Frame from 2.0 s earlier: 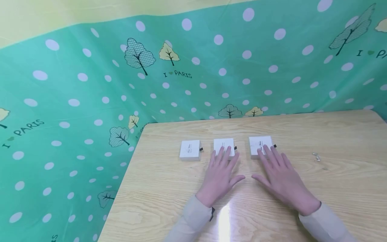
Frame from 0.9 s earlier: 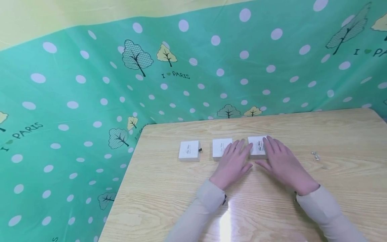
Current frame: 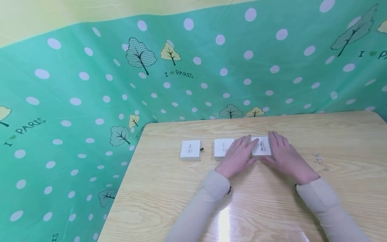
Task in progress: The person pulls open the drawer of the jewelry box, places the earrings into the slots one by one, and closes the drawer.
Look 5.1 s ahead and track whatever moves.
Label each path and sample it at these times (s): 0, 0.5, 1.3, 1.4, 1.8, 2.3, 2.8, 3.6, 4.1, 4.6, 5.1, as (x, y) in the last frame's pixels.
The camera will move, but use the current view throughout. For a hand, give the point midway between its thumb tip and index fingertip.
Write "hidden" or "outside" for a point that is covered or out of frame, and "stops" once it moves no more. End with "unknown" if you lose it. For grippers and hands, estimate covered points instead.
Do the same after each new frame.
white jewelry box with drawer: (261, 147) (261, 146) (263, 147) (262, 147) (262, 147) (263, 147) (263, 151) (261, 160) (258, 166) (255, 172) (254, 173)
left hand: (258, 149) (259, 148) (262, 148) (262, 149) (261, 149) (262, 151) (261, 154) (258, 164) (256, 169) (253, 175) (251, 177)
right hand: (264, 145) (264, 144) (264, 148) (264, 148) (265, 148) (266, 148) (264, 152) (261, 162) (260, 168) (256, 173) (256, 173)

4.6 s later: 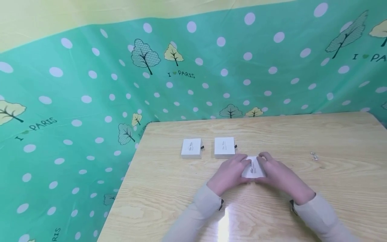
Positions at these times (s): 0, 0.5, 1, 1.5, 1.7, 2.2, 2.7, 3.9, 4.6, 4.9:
right hand: (254, 169) (255, 169) (261, 165) (263, 171) (263, 172) (264, 172) (265, 173) (275, 173) (277, 173) (280, 173)

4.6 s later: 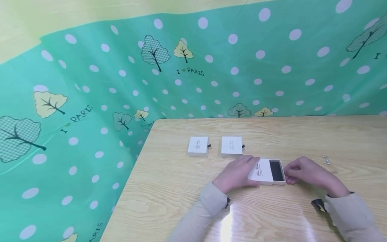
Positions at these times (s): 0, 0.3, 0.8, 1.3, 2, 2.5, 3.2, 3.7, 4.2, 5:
right hand: (285, 176) (289, 176) (295, 174) (297, 174) (313, 161) (325, 155) (325, 160) (325, 160) (325, 155) (322, 150)

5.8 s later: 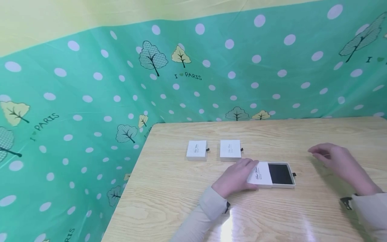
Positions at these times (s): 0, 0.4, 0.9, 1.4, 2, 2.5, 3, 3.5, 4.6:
right hand: (312, 154) (310, 155) (307, 155) (304, 157) (294, 162) (286, 167) (280, 172) (279, 174) (281, 176)

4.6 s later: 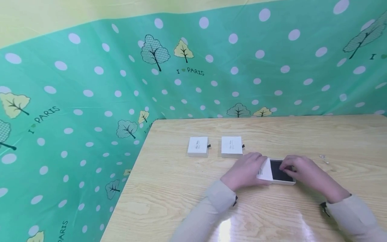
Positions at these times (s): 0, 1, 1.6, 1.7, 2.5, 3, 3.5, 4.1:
right hand: (282, 173) (285, 174) (285, 173) (285, 173) (285, 170) (295, 161) (306, 156) (314, 156)

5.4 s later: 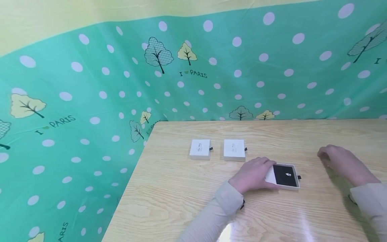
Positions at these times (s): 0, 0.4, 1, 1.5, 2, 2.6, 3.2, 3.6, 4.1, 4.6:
small silver earring: hidden hidden hidden hidden (320, 154) hidden hidden hidden hidden (285, 167)
right hand: (323, 160) (321, 155) (318, 157) (319, 158) (320, 155) (315, 159) (307, 160) (300, 163) (292, 166) (285, 171)

